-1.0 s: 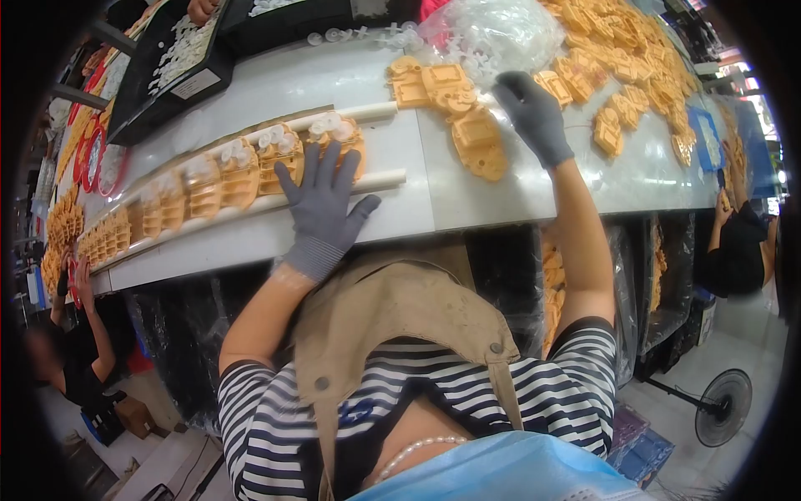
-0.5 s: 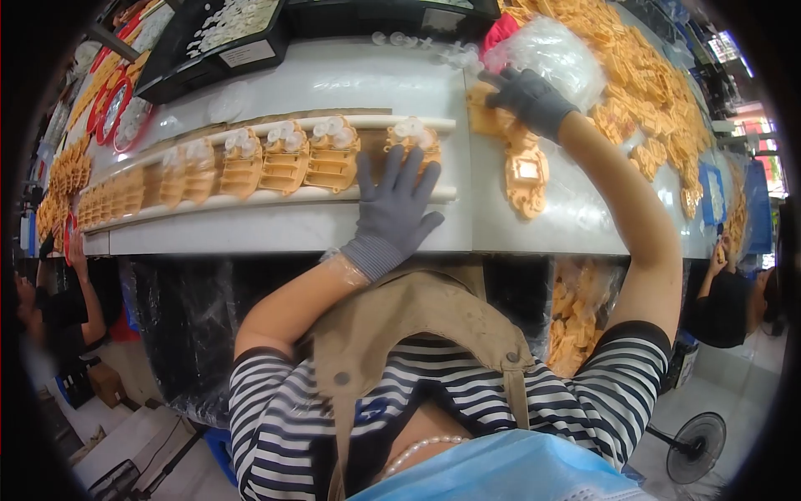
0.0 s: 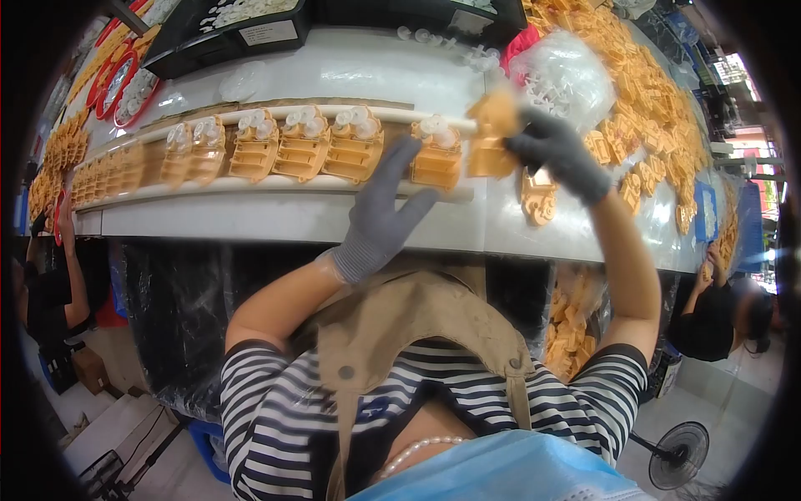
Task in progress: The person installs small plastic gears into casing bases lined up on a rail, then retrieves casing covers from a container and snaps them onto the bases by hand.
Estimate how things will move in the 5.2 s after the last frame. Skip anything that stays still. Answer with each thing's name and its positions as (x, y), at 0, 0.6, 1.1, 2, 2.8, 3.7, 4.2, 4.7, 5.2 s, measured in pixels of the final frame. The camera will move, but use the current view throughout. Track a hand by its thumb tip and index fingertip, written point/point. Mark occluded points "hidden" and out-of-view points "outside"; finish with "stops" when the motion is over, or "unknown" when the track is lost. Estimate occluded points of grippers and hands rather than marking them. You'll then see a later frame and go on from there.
orange casing base with white gears: (436, 153) (438, 172) (466, 185) (510, 222) (540, 247) (629, 197) (619, 192) stops
orange casing cover: (493, 135) (437, 145) (463, 166) (505, 203) (536, 237) (628, 191) (619, 185) stops
orange casing base with white gears: (354, 144) (354, 144) (354, 144) (354, 144) (354, 144) (354, 144) (365, 137) (405, 150) (430, 158)
orange casing cover: (538, 183) (538, 183) (538, 183) (538, 183) (538, 183) (538, 183) (543, 170) (466, 150) (458, 125)
left hand: (427, 195)/(412, 141) (422, 159)/(417, 127) (443, 146)/(453, 125) (498, 227)/(486, 152) (507, 256)/(513, 199) (479, 216)/(490, 179) (413, 209)/(390, 155) (379, 142)/(362, 113) (413, 130)/(422, 127)
right hand: (506, 137)/(503, 134) (449, 145)/(459, 135) (476, 191)/(504, 142) (519, 211)/(511, 180) (515, 249)/(542, 230) (641, 190)/(652, 190) (550, 166)/(554, 152) (479, 166)/(474, 160) (478, 138)/(450, 130)

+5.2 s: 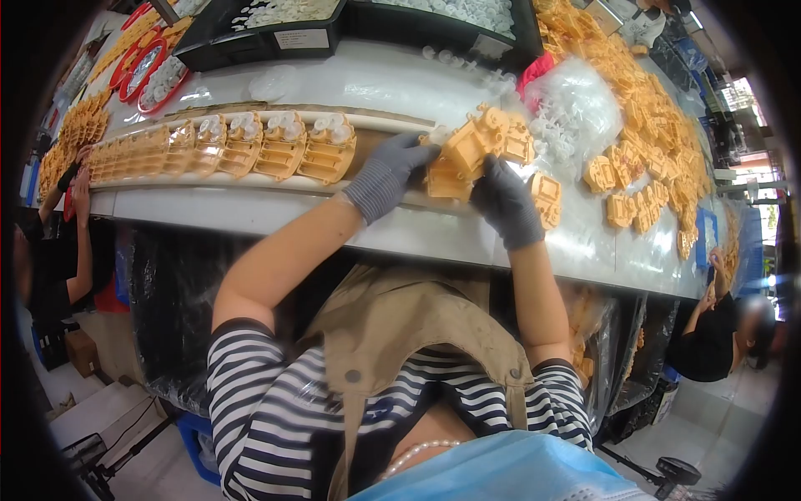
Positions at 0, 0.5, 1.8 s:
orange casing base with white gears: (447, 173) (457, 188) (458, 247)
orange casing cover: (477, 142) (520, 174) (467, 229)
left hand: (434, 144)/(441, 143) (434, 147)/(470, 152) (453, 240)/(464, 178)
right hand: (494, 156)/(467, 147) (532, 195)/(505, 187) (465, 242)/(483, 218)

